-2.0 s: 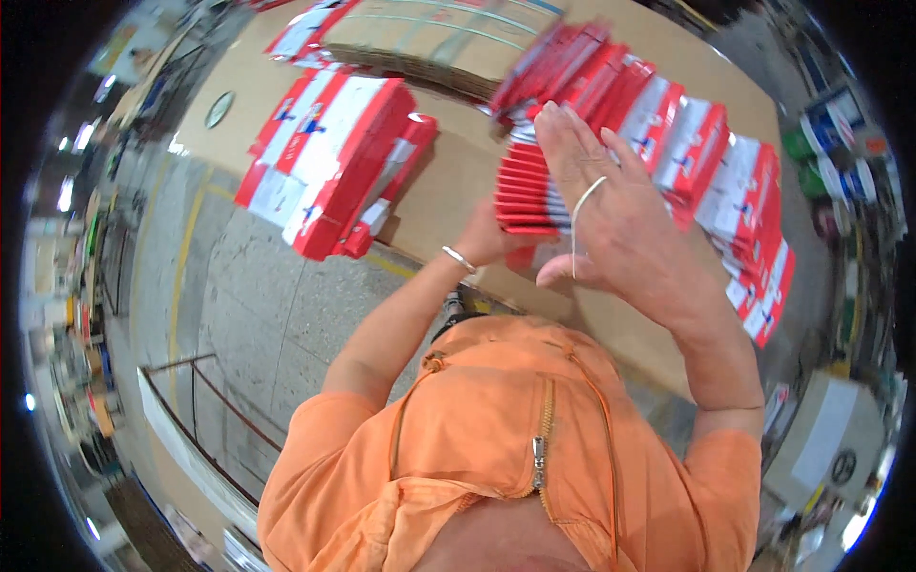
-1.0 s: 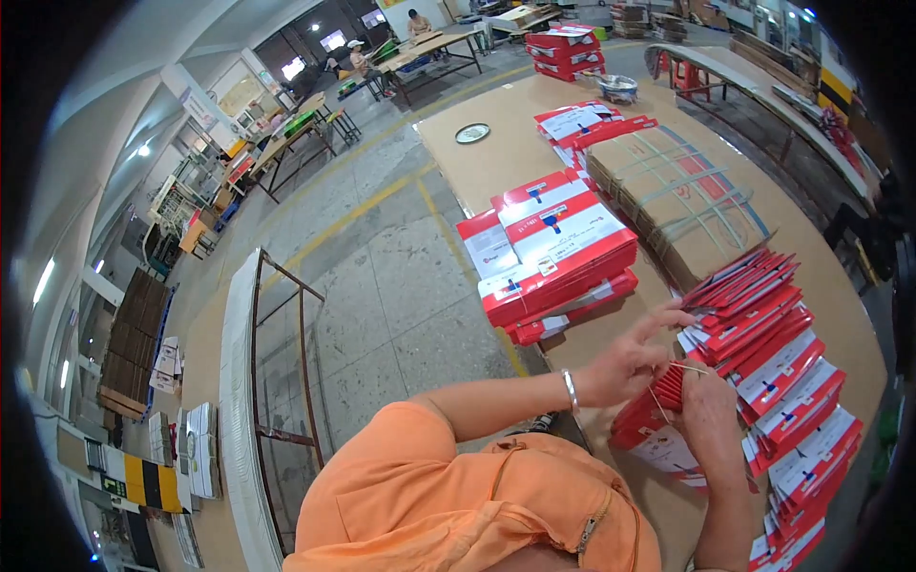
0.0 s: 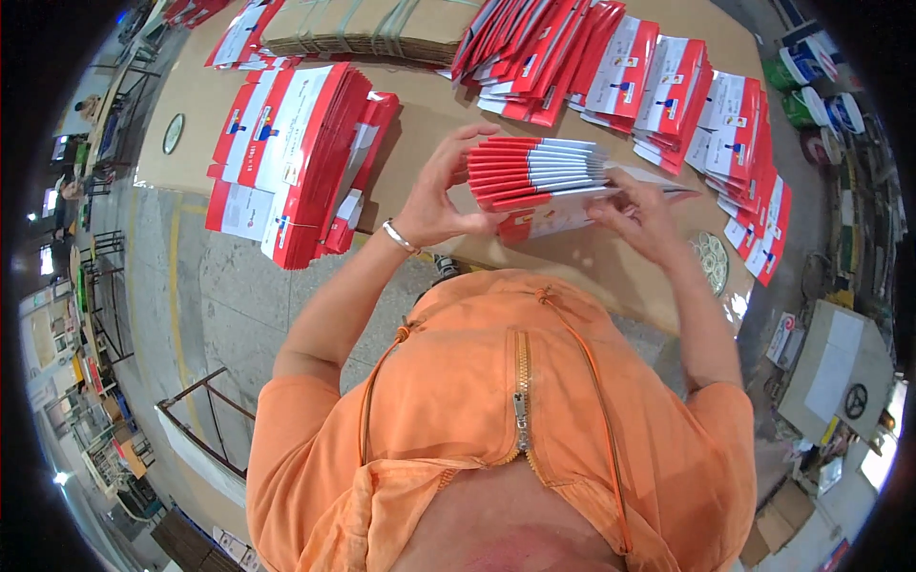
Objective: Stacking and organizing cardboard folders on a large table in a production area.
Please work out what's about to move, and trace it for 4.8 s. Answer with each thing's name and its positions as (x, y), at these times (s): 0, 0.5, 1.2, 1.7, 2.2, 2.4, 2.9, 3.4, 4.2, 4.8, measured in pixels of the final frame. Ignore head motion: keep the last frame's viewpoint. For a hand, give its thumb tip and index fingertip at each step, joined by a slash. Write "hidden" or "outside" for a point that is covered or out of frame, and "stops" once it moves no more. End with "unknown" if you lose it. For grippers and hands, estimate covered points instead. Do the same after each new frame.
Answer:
bundle of red and white cardboard folders: (551, 193) (524, 165) (570, 201) (570, 213) (570, 210) (571, 207) (567, 222) (578, 231) (499, 75) (251, 144)
left hand: (502, 222)/(500, 141) (498, 130)/(481, 115) (517, 181)/(512, 149) (519, 201)/(517, 167) (511, 189)/(503, 150) (539, 225)/(534, 184) (562, 195)/(535, 164) (542, 216)/(542, 184) (527, 190)/(445, 152) (198, 197)/(223, 175)
right hand: (592, 213)/(594, 182) (524, 188)/(560, 108) (521, 259)/(508, 223) (516, 260)/(501, 231) (531, 274)/(523, 250) (526, 274)/(517, 248) (619, 250)/(644, 247) (616, 275)/(624, 248) (584, 2)/(590, 13) outside

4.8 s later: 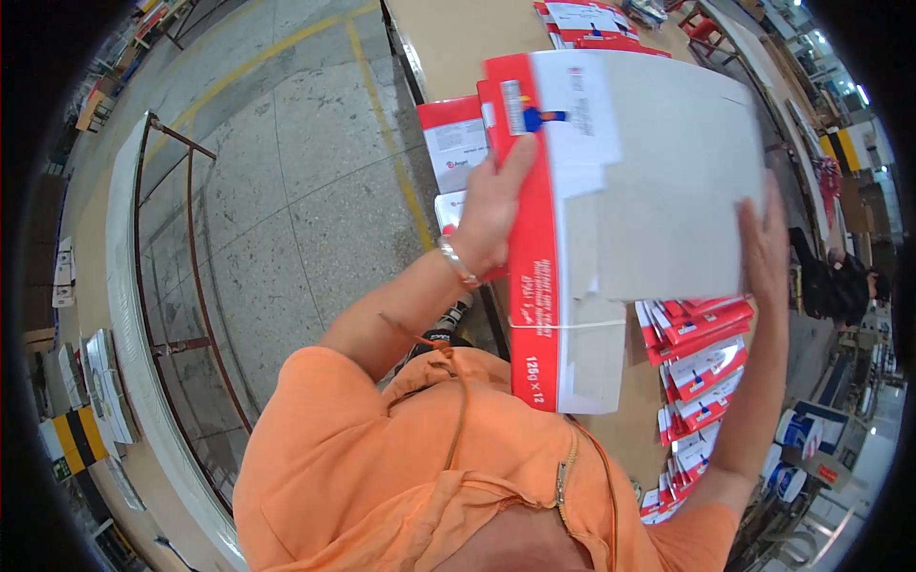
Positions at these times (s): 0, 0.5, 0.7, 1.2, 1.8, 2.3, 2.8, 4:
bundle of red and white cardboard folders: (615, 207) (506, 152) (507, 157) (507, 146) (531, 156) stops
bundle of red and white cardboard folders: hidden hidden hidden hidden (720, 439) (706, 433) (702, 419) (678, 440)
white rubber band: (570, 326) (503, 233) (504, 228) hidden hidden hidden hidden hidden
left hand: (527, 138)/(541, 147) (435, 104)/(453, 117) (441, 108)/(459, 120) (427, 108)/(437, 119) (382, 87)/(376, 82) (358, 86)/(350, 44) (491, 79)/(472, 52) (655, 412)/(672, 393)
right hand: (743, 198)/(762, 168) (608, 118)/(613, 110) (595, 133)/(603, 125) (566, 137)/(580, 136) (699, 445)/(707, 473) (693, 442)/(680, 445) (694, 424)/(689, 423) (682, 491)/(740, 487)

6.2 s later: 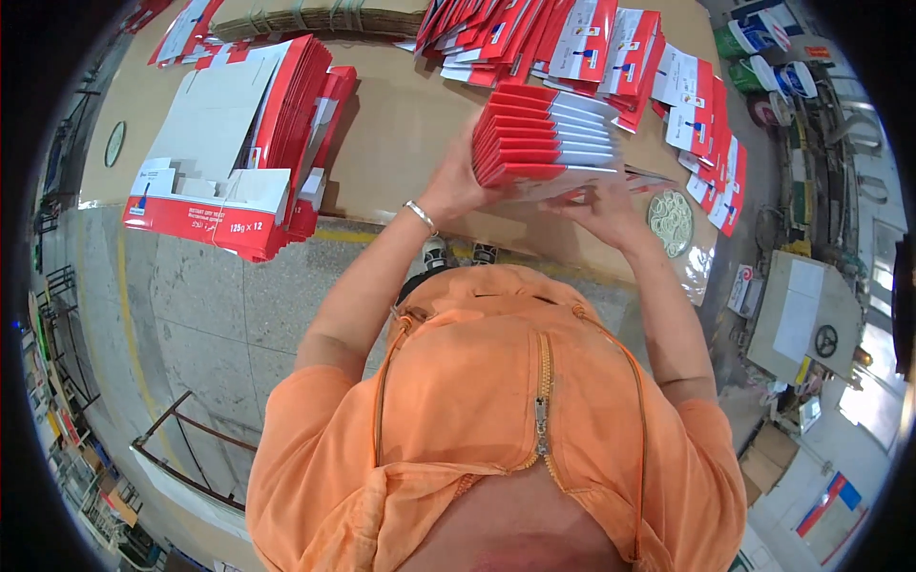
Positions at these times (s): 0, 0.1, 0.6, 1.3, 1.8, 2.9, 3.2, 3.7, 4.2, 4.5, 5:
bundle of red and white cardboard folders: (551, 154) (551, 149) (546, 151) (542, 160) (510, 193) (476, 185) (495, 179) (591, 171) (531, 176) (514, 176) (514, 169)
small batch of red and white cardboard folders: hidden hidden hidden hidden hidden (652, 34) (745, 64) (642, 127) hidden hidden hidden
left hand: (517, 206)/(488, 118) (515, 190)/(496, 129) (509, 184)/(498, 138) (506, 174)/(491, 143) (464, 184)/(468, 175) (460, 193)/(456, 175) (463, 193)/(462, 159) (529, 187)/(525, 141) (497, 212)/(495, 181) (493, 201)/(490, 178) (497, 199)/(490, 179)
right hand: (551, 216)/(563, 143) (553, 200)/(585, 116) (553, 199)/(568, 174) (547, 205)/(570, 145) (631, 101)/(632, 88) (662, 61)/(667, 42) (789, 103)/(799, 83) (659, 126)/(621, 102) (584, 220)/(605, 149) (671, 205)/(672, 201) (649, 211)/(649, 210)

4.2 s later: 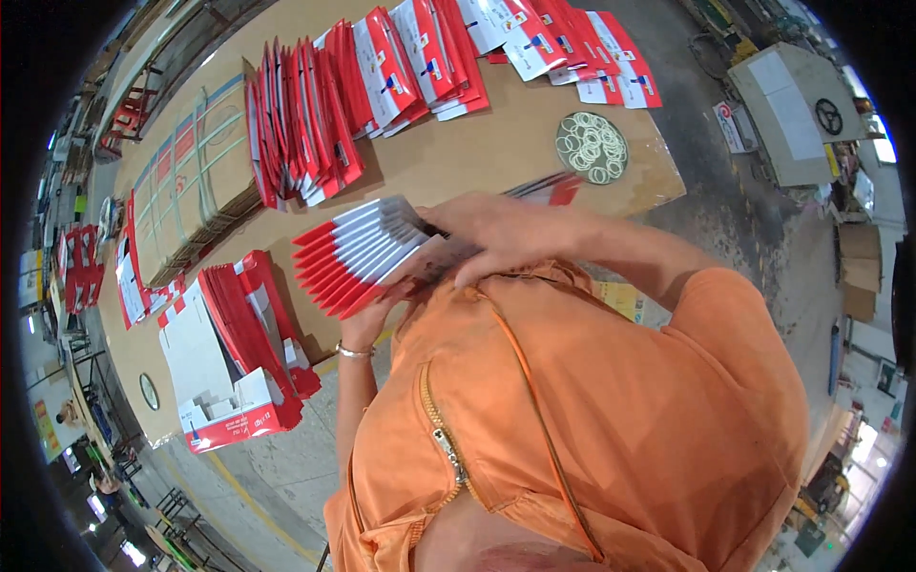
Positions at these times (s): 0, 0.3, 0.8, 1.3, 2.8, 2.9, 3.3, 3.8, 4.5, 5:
bundle of red and white cardboard folders: (401, 250) (405, 247) (401, 242) (393, 217) (372, 286) (374, 286) (368, 284) (382, 262) (400, 250) (388, 236)
white rubber band: hidden hidden (579, 142) (540, 41) (338, 283) (341, 282) (327, 295) (375, 256) (395, 260) (389, 274)
left hand: (411, 289)/(395, 263) (402, 282)/(391, 263) (403, 280)/(391, 265) (387, 255)/(352, 231) (328, 298)/(318, 264) (337, 300)/(326, 261) (352, 319)/(337, 258) (373, 279)/(332, 257) (393, 287)/(339, 249) (415, 285)/(325, 242)
right hand: (458, 257)/(421, 186) (579, 130)/(577, 125) (572, 148)/(571, 146) (552, 50)/(514, 28) (369, 285)/(332, 259) (370, 285)/(332, 259) (360, 279)/(333, 252) (427, 233)/(434, 187) (430, 242)/(406, 210) (414, 253)/(382, 204)

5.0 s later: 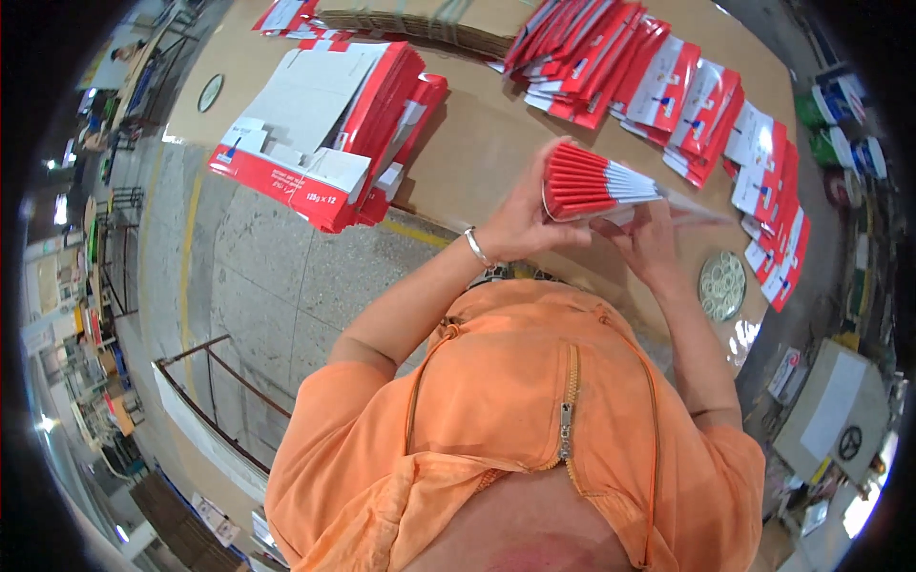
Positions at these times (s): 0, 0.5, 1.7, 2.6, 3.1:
bundle of red and white cardboard folders: (604, 193) (609, 164) (603, 200) (601, 197) (627, 230)
left hand: (589, 244)/(568, 143) (599, 187)/(571, 146) (564, 203)/(553, 163) (562, 192)/(553, 154) (591, 202)/(583, 171)
right hand: (595, 222)/(619, 171) (605, 183)/(624, 146) (564, 263)/(557, 235) (613, 243)/(647, 234) (654, 276)/(662, 262)

